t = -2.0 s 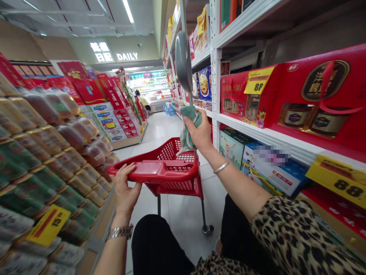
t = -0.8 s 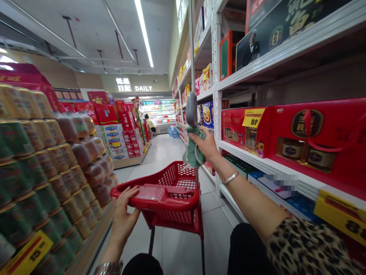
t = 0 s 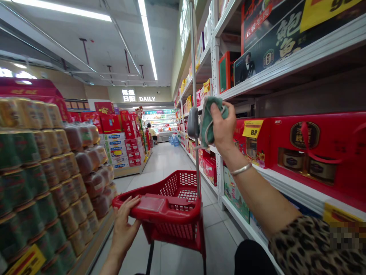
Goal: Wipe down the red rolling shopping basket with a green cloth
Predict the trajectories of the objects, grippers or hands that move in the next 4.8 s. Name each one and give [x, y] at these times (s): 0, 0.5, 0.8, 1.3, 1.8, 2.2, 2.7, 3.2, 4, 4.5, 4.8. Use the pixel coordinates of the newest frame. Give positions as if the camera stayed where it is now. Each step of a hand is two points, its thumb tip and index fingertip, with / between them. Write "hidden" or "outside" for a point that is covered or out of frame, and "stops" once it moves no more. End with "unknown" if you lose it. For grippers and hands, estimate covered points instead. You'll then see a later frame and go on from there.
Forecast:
green cloth: [210, 120] [190, 119] [184, 129] [193, 141] [203, 112] [198, 129] [203, 130] [184, 125] [193, 168] [201, 180] [192, 169]
right hand: [211, 107]/[213, 103] [181, 115]/[181, 110] [179, 133]/[173, 124] [194, 158]/[181, 154] [203, 99]/[206, 103] [194, 118]/[195, 121] [201, 128]/[201, 121] [182, 133]/[186, 108] [187, 182]/[176, 178] [204, 178]/[200, 168] [189, 160]/[191, 153]

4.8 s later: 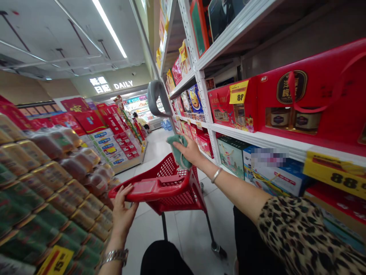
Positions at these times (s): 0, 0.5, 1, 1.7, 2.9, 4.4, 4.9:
red rolling shopping basket: [166, 186] [165, 183] [175, 179] [179, 186] [181, 186] [179, 182] [177, 182]
green cloth: [179, 150] [177, 166] [162, 188] [177, 191] [172, 197] [180, 192] [182, 195]
left hand: [136, 196]/[132, 188] [128, 196]/[128, 185] [113, 215]/[107, 216] [126, 206]/[120, 201] [128, 202]/[127, 198] stops
right hand: [173, 142]/[175, 135] [167, 162]/[170, 157] [155, 190]/[157, 178] [174, 198]/[168, 190] [169, 209]/[161, 203] [176, 199]/[176, 184] [178, 208]/[174, 195]

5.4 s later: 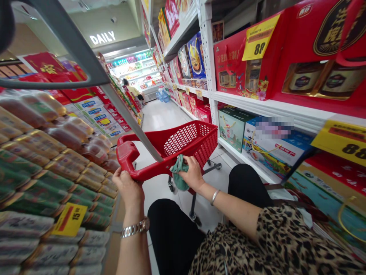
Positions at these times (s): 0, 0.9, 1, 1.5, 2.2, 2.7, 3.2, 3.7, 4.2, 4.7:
green cloth: [180, 172] [195, 158] [188, 165] [187, 167] [186, 169] [182, 177] [181, 175] [178, 180] [187, 195] [176, 179]
right hand: [176, 170]/[179, 161] [191, 160]/[194, 156] [186, 162]/[189, 159] [187, 161]/[195, 162] [185, 179]/[187, 165] [183, 189]/[178, 165] [182, 182]/[181, 170] [182, 185]/[180, 174] [190, 198]/[191, 192] [176, 185]/[178, 175]

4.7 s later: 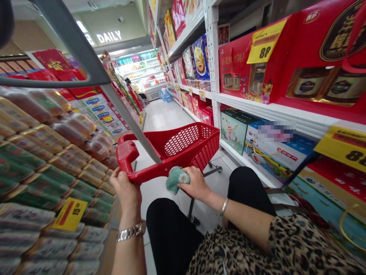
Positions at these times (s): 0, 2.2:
left hand: [124, 171]/[119, 169] [111, 173]/[110, 170]
right hand: [177, 184]/[179, 174] [182, 174]/[180, 165]

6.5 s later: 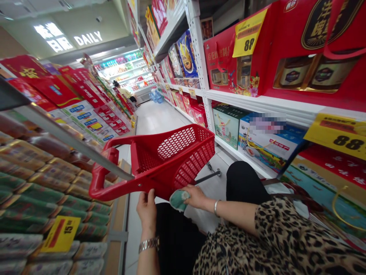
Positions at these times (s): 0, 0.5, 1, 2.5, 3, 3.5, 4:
green cloth: [179, 200] [198, 174] hidden [164, 171] [188, 149] [198, 143] [192, 149]
right hand: [184, 204]/[180, 194] [203, 176]/[200, 169] unknown

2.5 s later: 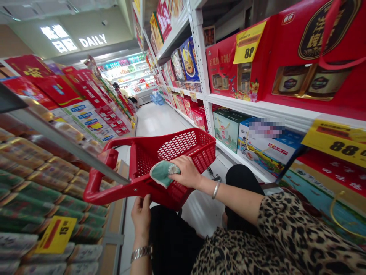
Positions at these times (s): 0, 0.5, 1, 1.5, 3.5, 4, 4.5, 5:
red rolling shopping basket: [164, 166] [163, 166] [164, 165] hidden hidden [170, 156] stops
green cloth: [164, 173] [188, 151] [198, 145] [192, 151] [218, 151] [212, 161] [192, 190] [180, 209]
right hand: [167, 178]/[166, 167] [191, 152]/[194, 150] [200, 144]/[203, 145] [197, 153]/[200, 151] [220, 155]/[223, 151] [212, 166]/[215, 165] [195, 195]/[197, 195] [188, 208]/[188, 205]

